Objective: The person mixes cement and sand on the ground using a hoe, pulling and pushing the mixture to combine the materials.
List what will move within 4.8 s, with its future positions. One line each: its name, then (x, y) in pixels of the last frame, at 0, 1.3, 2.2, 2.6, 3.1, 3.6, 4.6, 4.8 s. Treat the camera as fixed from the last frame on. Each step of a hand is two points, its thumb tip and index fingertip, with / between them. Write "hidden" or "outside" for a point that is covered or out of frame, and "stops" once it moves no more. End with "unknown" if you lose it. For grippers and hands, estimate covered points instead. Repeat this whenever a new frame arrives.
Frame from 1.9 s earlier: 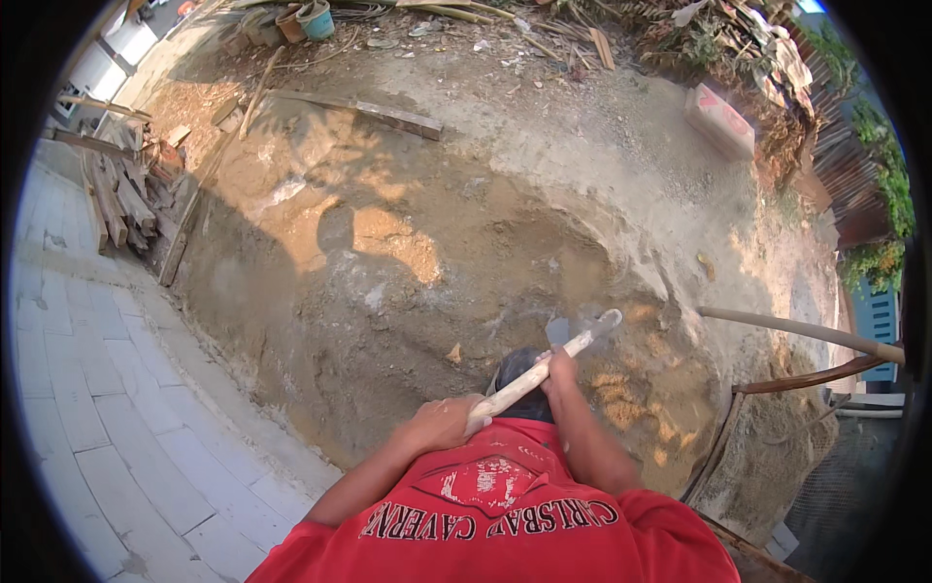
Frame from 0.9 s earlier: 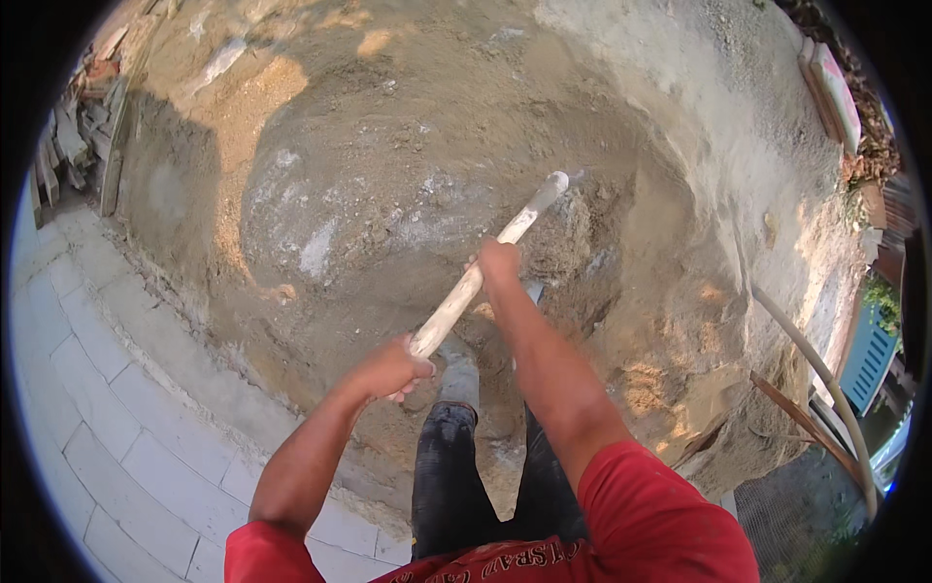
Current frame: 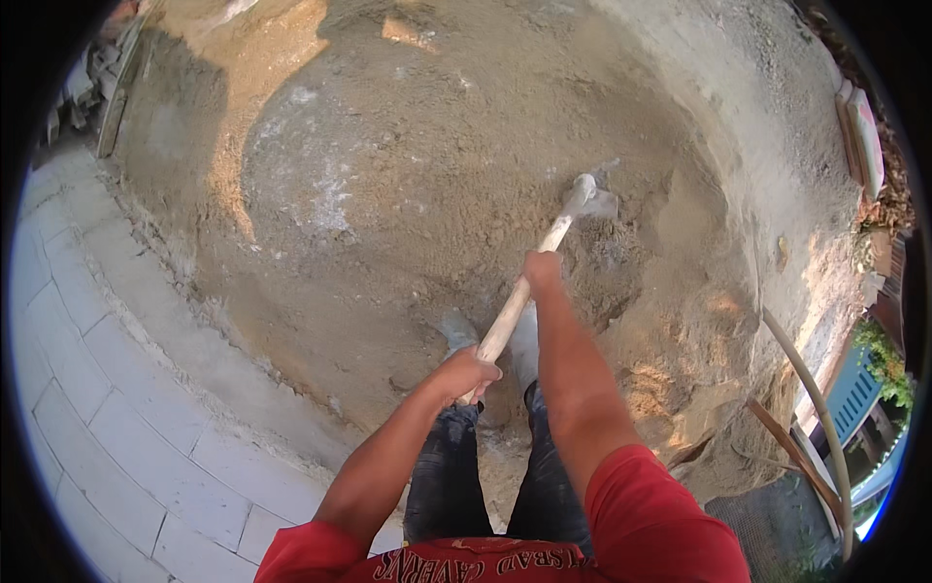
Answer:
hoe with wooden handle: (545, 254) (641, 87) (544, 205) (453, 257) (618, 209) (571, 243) (605, 227) (587, 280)
left hand: (499, 375)/(493, 373) (661, 190)/(636, 185) (490, 334)/(470, 311) (372, 582)/(345, 557) (633, 326)/(619, 325) (576, 352)/(569, 351) (554, 388)/(543, 366) (564, 405)/(558, 395)
right hand: (530, 253)/(538, 261) (615, 91)/(621, 101) (532, 181)/(531, 187) (372, 384)/(393, 371) (620, 209)/(628, 210) (552, 254)/(552, 260) (571, 240)/(580, 246) (569, 279)/(583, 283)

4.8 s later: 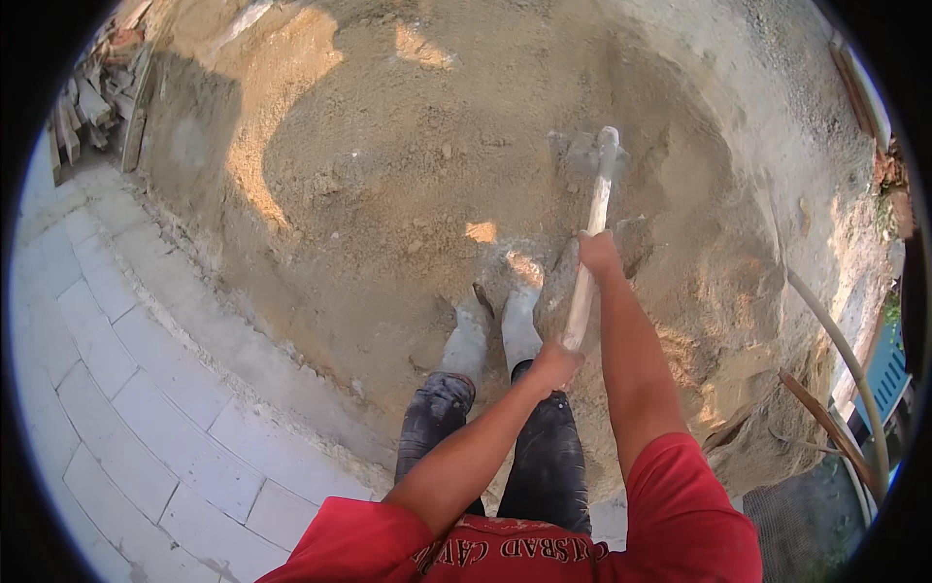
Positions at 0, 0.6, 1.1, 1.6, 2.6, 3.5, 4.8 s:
hoe with wooden handle: (596, 229) (494, 305) (413, 323) (563, 341) (533, 293) (319, 498) (800, 199)
left hand: (580, 359)/(575, 351) (433, 407)/(433, 392) (334, 497)/(332, 468) (500, 431)/(500, 414) (472, 399)/(474, 388) (266, 538)/(272, 512) (357, 212)/(367, 215)
right hand: (579, 232)/(595, 238) (495, 285)/(494, 292) (352, 382)/(371, 379) (550, 331)/(548, 341) (518, 285)/(525, 291) (365, 401)/(368, 399) (808, 188)/(805, 192)

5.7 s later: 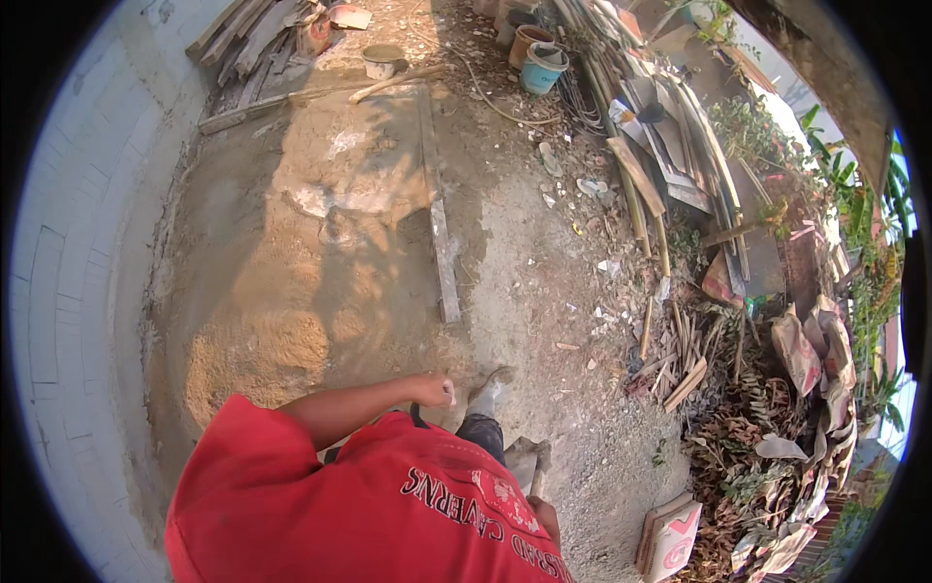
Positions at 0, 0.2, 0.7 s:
hoe with wooden handle: (536, 488) (581, 408) (565, 254)
left hand: (461, 401)/(458, 398) (453, 377)/(450, 376) (550, 331)/(530, 313)
right hand: (534, 498)/(531, 500) (582, 402)/(577, 407) (555, 259)/(559, 261)

